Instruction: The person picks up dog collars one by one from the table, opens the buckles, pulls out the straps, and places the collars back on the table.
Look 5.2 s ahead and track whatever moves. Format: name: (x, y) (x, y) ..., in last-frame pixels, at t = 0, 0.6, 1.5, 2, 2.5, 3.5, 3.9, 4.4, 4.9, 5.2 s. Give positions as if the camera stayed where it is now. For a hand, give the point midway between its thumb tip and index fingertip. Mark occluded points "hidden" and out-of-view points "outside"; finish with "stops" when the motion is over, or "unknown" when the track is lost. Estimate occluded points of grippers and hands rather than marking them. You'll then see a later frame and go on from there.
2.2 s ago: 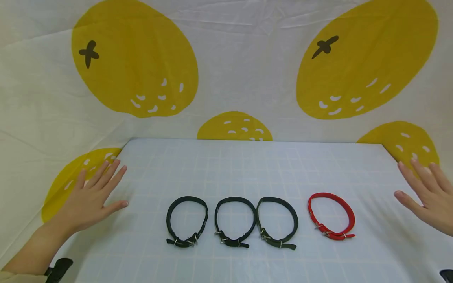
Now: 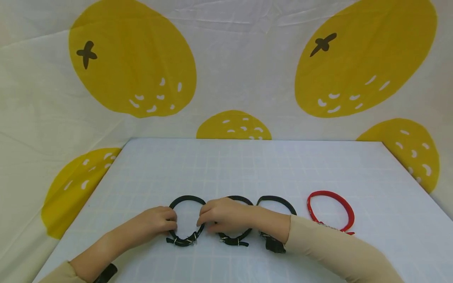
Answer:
black dog collar: (187, 220) (187, 218) (207, 197) (229, 191) (237, 192) (240, 185) (240, 186) (238, 185) (243, 184) (238, 182)
left hand: (171, 234) (173, 232) (198, 207) (218, 197) (226, 195) (245, 187) (241, 185) (238, 181) (236, 182) (233, 181)
right hand: (201, 233) (196, 237) (220, 214) (240, 200) (243, 198) (246, 188) (247, 184) (247, 182) (250, 173) (247, 172)

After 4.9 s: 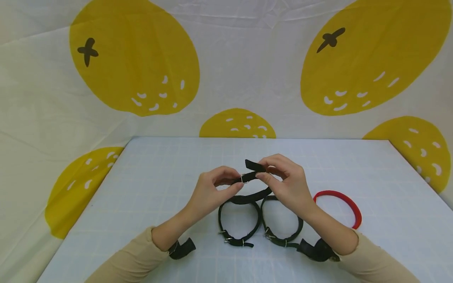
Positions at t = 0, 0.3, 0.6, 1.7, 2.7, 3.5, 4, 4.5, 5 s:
black dog collar: (248, 185) (244, 182) (241, 179) (237, 185) (236, 180) stops
left hand: (241, 183) (238, 181) (231, 176) (230, 177) (226, 173) (228, 173) (226, 176) (222, 176) (217, 171)
right hand: (256, 173) (252, 173) (254, 175) (256, 182) (258, 177) (252, 183) (254, 180) stops

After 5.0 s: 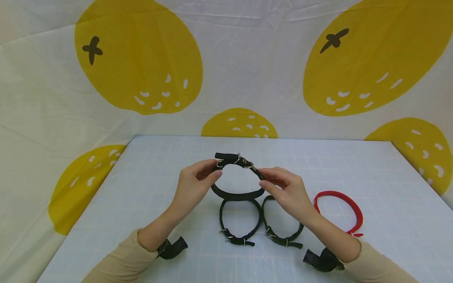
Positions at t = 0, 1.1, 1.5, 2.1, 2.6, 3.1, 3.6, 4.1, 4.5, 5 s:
black dog collar: (238, 178) (242, 178) (244, 178) (247, 180) (254, 171) (261, 154) (261, 142) (255, 139) (251, 138) (251, 143)
left hand: (220, 170) (224, 172) (221, 170) (215, 162) (208, 151) (199, 138) (200, 133) (196, 131) (196, 131) (200, 136)
right hand: (259, 180) (256, 174) (264, 176) (276, 168) (298, 142) (310, 129) (313, 127) (306, 125) (298, 128) (295, 135)

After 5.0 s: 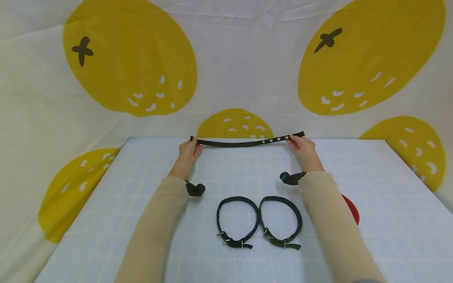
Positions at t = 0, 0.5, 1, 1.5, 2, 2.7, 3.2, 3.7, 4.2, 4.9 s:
black dog collar: (238, 222) (238, 222) (238, 222) (238, 222) (238, 222) (238, 222) (237, 221) (237, 217) (236, 212) (245, 206)
left hand: (196, 137) (187, 139) (178, 140) (191, 148) (213, 177) (230, 237) (229, 246) (230, 238) (229, 228) (231, 211)

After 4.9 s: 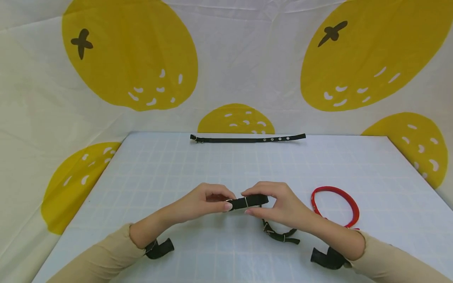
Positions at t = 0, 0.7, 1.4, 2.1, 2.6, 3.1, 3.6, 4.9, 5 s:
black dog collar: (246, 203) (246, 206) (246, 207) (249, 207) (249, 208) (235, 203) (235, 193) stops
left hand: (233, 208) (238, 208) (237, 207) (237, 202) (234, 195) (234, 195) (238, 191) stops
right hand: (244, 208) (242, 204) (244, 205) (246, 201) (245, 197) (249, 190) (245, 186) (267, 174) (267, 174)

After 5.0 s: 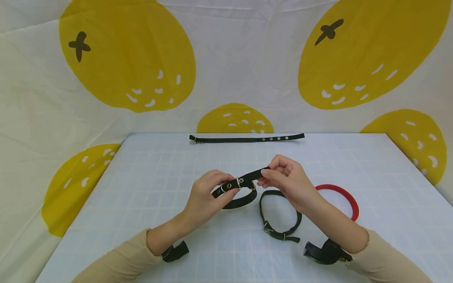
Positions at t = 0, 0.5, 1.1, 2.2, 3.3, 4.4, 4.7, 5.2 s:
black dog collar: (236, 191) (235, 194) (235, 198) (236, 194) (242, 189) (241, 192) (239, 196) (240, 203)
left hand: (236, 189) (235, 192) (234, 195) (233, 187) (223, 186) (225, 188) (229, 188) (233, 192)
right hand: (265, 173) (268, 176) (274, 178) (251, 194) (264, 184) (264, 184) (260, 188) (256, 190)

